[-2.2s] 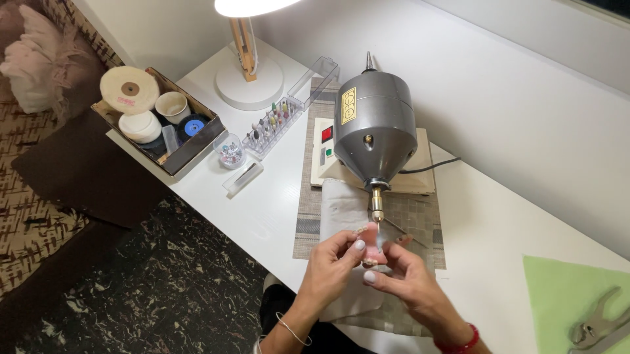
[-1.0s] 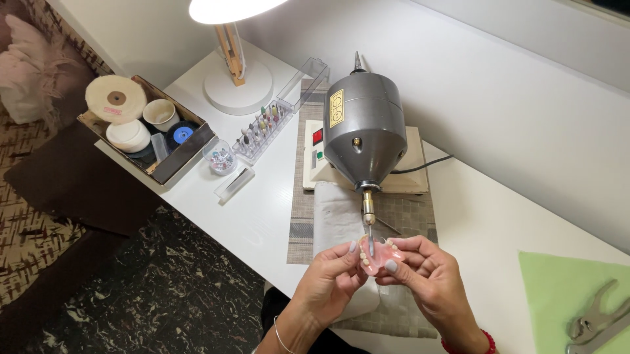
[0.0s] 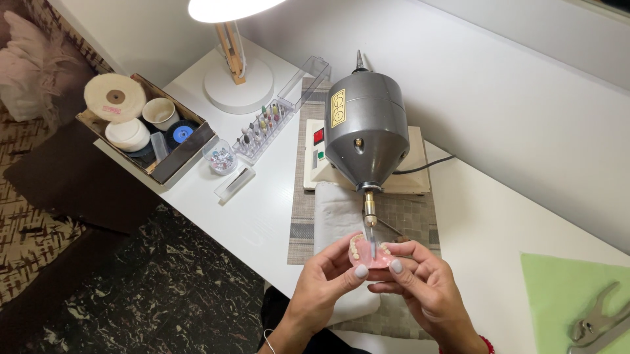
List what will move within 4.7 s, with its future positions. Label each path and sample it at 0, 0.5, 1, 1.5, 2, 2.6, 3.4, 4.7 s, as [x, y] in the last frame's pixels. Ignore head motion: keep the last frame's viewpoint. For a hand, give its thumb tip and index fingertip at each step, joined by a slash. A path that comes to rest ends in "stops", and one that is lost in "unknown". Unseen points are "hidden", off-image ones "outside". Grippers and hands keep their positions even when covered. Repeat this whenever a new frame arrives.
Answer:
left hand: [365, 270]/[361, 234] [365, 273]/[359, 231] [364, 265]/[362, 229] [367, 269]/[367, 233] [363, 269]/[379, 240] [356, 261]/[385, 239] [353, 256]/[371, 250] [355, 255]/[380, 238]
right hand: [395, 264]/[382, 251] [392, 263]/[377, 252] [395, 260]/[380, 249] [402, 261]/[386, 247] [404, 264]/[396, 253] [401, 269]/[404, 256] [401, 274]/[395, 258] [408, 273]/[396, 261]

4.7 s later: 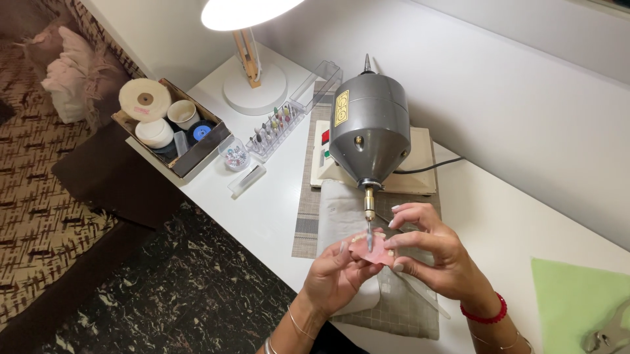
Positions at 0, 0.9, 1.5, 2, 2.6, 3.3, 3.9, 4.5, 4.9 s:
left hand: [350, 246]/[377, 232] [356, 249]/[375, 227] [364, 245]/[383, 236] [356, 255]/[370, 231] [356, 260]/[368, 231] [355, 263]/[366, 229] [354, 259]/[367, 227] [357, 267]/[369, 233] [358, 267]/[360, 230]

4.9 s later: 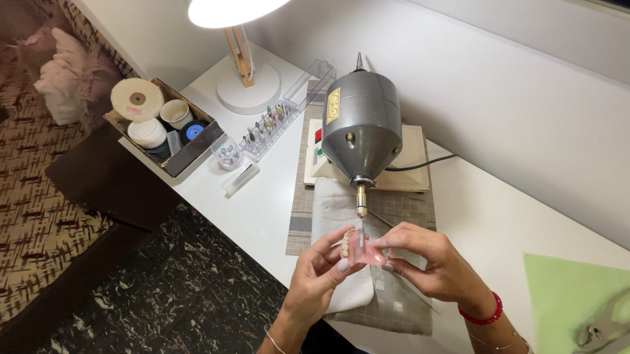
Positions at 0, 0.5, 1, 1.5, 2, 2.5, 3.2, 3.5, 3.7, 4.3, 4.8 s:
pink denture with white teeth: [365, 249] [367, 246] [369, 243] [368, 243] [368, 236] stops
left hand: [349, 263]/[351, 227] [354, 261]/[355, 225] [351, 250]/[363, 229] [348, 251]/[358, 227] [353, 243]/[362, 222] [355, 242]/[367, 220] [347, 243]/[355, 220] stops
right hand: [385, 260]/[373, 245] [387, 260]/[377, 244] [391, 256]/[386, 242] [388, 258]/[383, 244] [389, 251]/[384, 235] [390, 250]/[387, 234] [388, 249]/[382, 237] [383, 251]/[375, 236] [383, 255]/[378, 243] [387, 253]/[384, 241] [387, 252]/[381, 237]

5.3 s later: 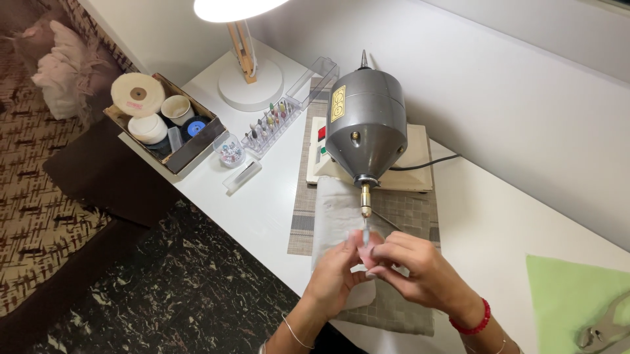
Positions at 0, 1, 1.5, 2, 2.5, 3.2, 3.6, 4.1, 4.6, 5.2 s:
left hand: [354, 231]/[367, 264] [347, 243]/[349, 260] [344, 236]/[352, 251] [343, 232]/[348, 246] [344, 233]/[348, 247] [344, 233]/[348, 245] [343, 233]/[346, 244] [343, 233]/[350, 241] [343, 235]/[348, 243] [352, 245]/[351, 251]
right hand: [369, 268]/[373, 263] [376, 262]/[367, 258] [375, 262]/[365, 250] [371, 265]/[364, 259] [373, 267]/[365, 262] [373, 262]/[366, 262] [371, 263]/[364, 263] [368, 260]/[364, 262] [375, 253]/[373, 260] [385, 252]/[370, 241]

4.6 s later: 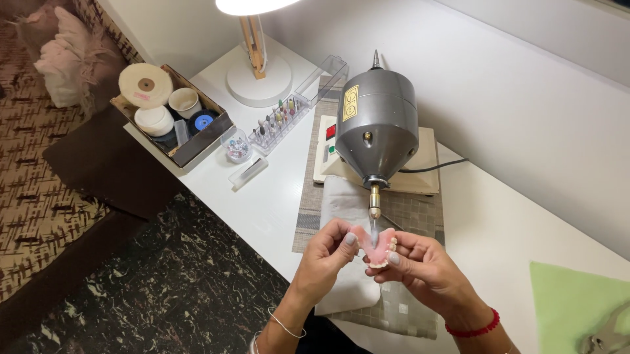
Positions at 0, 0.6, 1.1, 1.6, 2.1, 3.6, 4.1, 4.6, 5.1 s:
pink denture with white teeth: [375, 248] [381, 249] [381, 251] [381, 247] [388, 242] [378, 249] stops
left hand: [355, 236]/[358, 244] [362, 246]/[361, 252] [362, 250]/[363, 254] [362, 243]/[361, 247] [368, 235]/[369, 246] [356, 239]/[358, 242] [358, 239]/[359, 243] stops
right hand: [386, 255]/[383, 261] [397, 254]/[380, 243] [396, 257]/[379, 241] [395, 253]/[382, 237] [405, 248]/[392, 229] [390, 254]/[381, 246] [394, 254]/[387, 247] [394, 253]/[384, 242] [399, 249]/[385, 239]

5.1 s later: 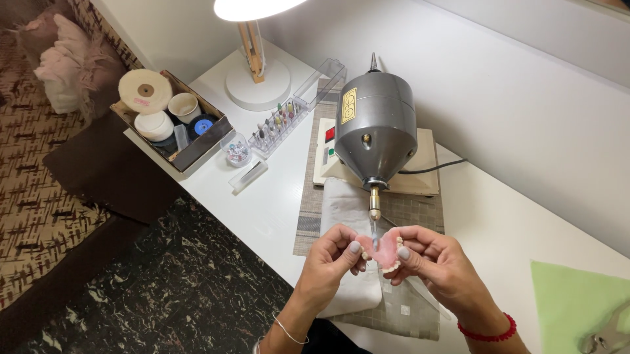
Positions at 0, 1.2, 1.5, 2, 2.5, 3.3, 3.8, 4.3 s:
pink denture with white teeth: [382, 251] [380, 252] [381, 251] [379, 251] [381, 250] [375, 256] [366, 261] [380, 260]
left hand: [360, 244]/[359, 248] [358, 244]/[357, 248] [359, 242]/[358, 244] [357, 242]/[357, 245] [358, 242]/[356, 245] [365, 257]/[362, 239] [347, 232]/[350, 259] [371, 261]/[373, 259]
right hand: [398, 250]/[384, 240] [396, 253]/[383, 243] [396, 252]/[384, 241] [395, 252]/[382, 241] [397, 247]/[381, 243] [388, 260]/[387, 256] [373, 271]/[380, 260] [391, 226]/[385, 264]

